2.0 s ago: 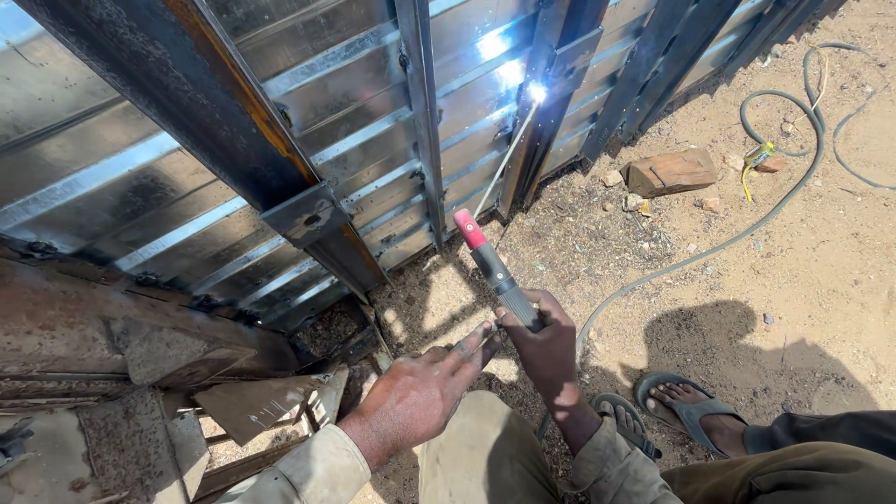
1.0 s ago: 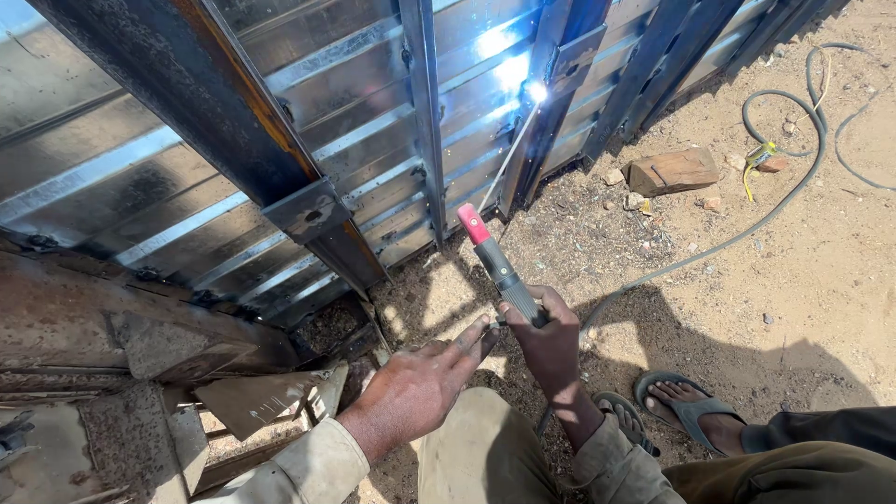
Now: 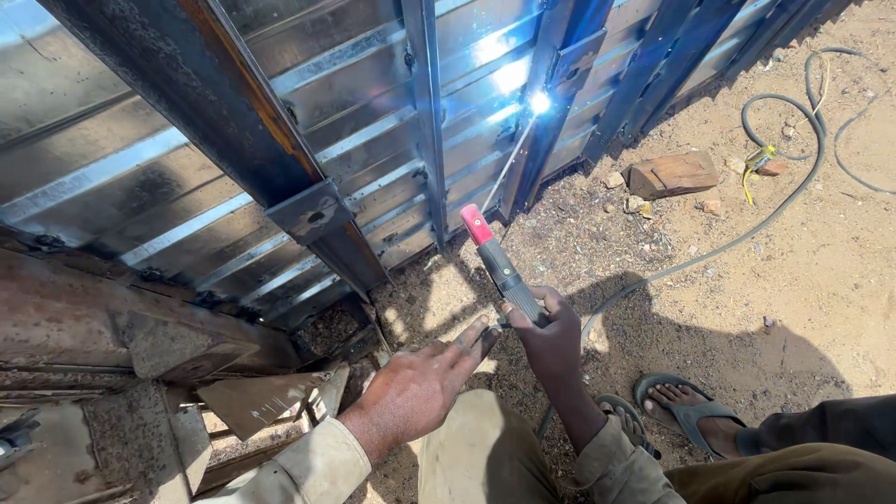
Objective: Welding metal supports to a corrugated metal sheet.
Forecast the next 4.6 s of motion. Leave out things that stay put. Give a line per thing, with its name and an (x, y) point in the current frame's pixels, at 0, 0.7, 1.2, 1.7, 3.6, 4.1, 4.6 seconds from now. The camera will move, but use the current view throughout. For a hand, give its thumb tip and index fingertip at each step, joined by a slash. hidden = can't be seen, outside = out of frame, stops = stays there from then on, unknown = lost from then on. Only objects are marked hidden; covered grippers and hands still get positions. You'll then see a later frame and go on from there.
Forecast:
red and black welding electrode holder with rod: (498, 266) (500, 265) (500, 270) (669, 166) outside (865, 76) (687, 39)
left hand: (445, 385)/(481, 339) (447, 387)/(482, 337) (448, 387)/(485, 330) (412, 401)/(470, 347) outside outside unknown
right hand: (509, 308)/(516, 295) (510, 307)/(520, 295) (514, 317)/(524, 294) (661, 228)/(666, 223) outside outside/(845, 86) (713, 66)/(679, 37)

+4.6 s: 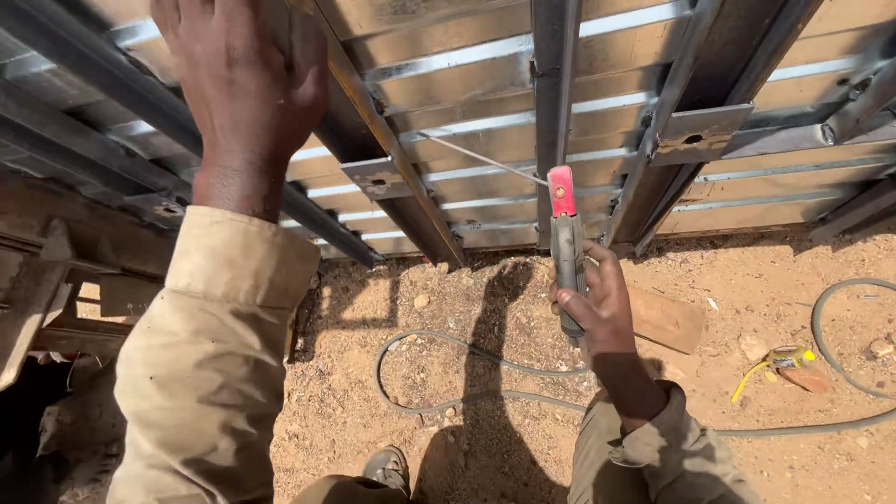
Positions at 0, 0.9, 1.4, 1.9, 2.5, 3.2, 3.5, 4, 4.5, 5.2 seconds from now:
red and black welding electrode holder with rod: (567, 249) (533, 229) (539, 234) stops
right hand: (561, 294)/(578, 240) (533, 282)/(545, 235) (545, 289)/(550, 240) (545, 282)/(548, 239) stops

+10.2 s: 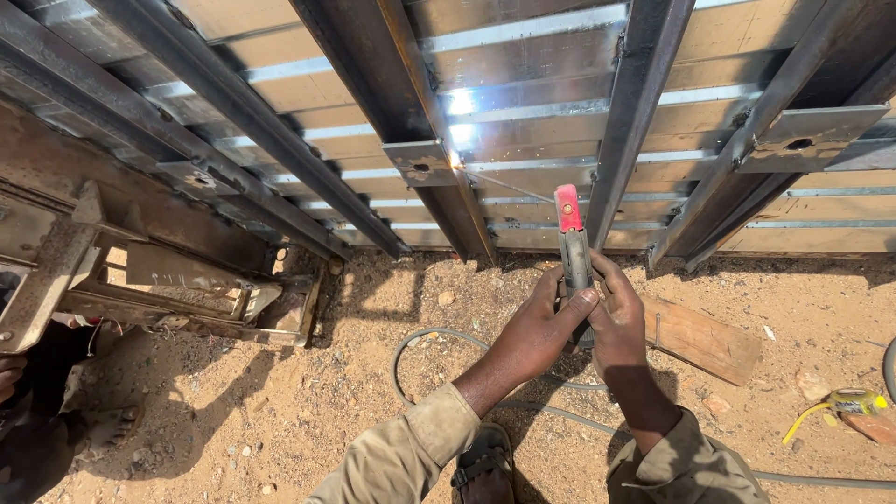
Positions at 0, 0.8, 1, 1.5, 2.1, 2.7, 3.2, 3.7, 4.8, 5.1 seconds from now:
red and black welding electrode holder with rod: (574, 253) (569, 252) (569, 253) (564, 252) (562, 254) (560, 256) (557, 254) stops
left hand: (589, 293)/(571, 268) (584, 292)/(567, 265) (584, 292)/(566, 268) (579, 290)/(564, 264) (579, 293)/(565, 269) (576, 294)/(559, 267) (570, 291)/(551, 267) stops
right hand: (582, 294)/(585, 252) (575, 292)/(578, 252) (575, 292)/(579, 253) (572, 294)/(576, 252) (571, 296)/(575, 253) (567, 295)/(572, 254) stops

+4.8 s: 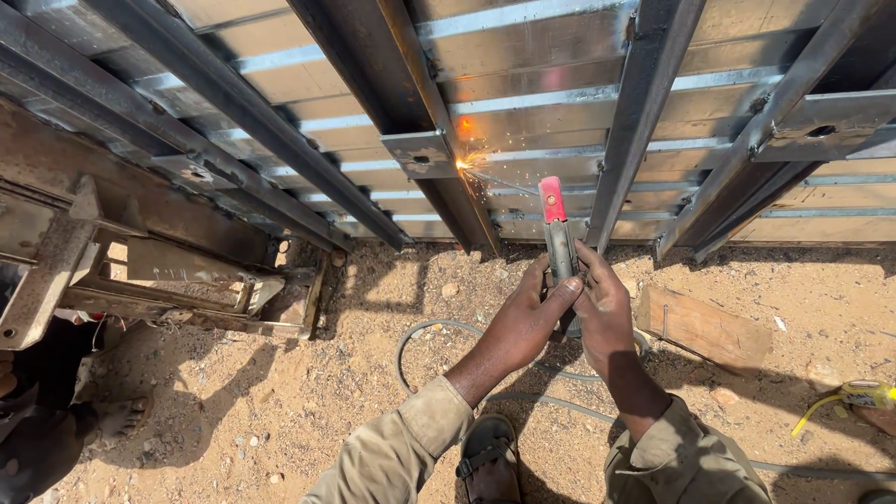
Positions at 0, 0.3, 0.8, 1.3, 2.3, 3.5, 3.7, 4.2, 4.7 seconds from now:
red and black welding electrode holder with rod: (559, 245) (558, 246) (556, 246) (555, 246) (552, 246) (561, 260) (595, 274) (766, 321) (742, 304)
left hand: (575, 282)/(551, 256) (575, 282)/(554, 256) (572, 280)/(549, 253) (572, 281)/(553, 253) (567, 280)/(549, 256) (556, 299)/(567, 284) (583, 307)/(587, 300) (612, 250)/(610, 182) outside
right hand: (565, 283)/(573, 244) (567, 284)/(574, 245) (564, 284)/(570, 244) (561, 282)/(567, 244) (554, 280)/(564, 244) (562, 338)/(589, 262) (574, 362)/(578, 317) (678, 363)/(690, 347) (697, 367)/(744, 346)

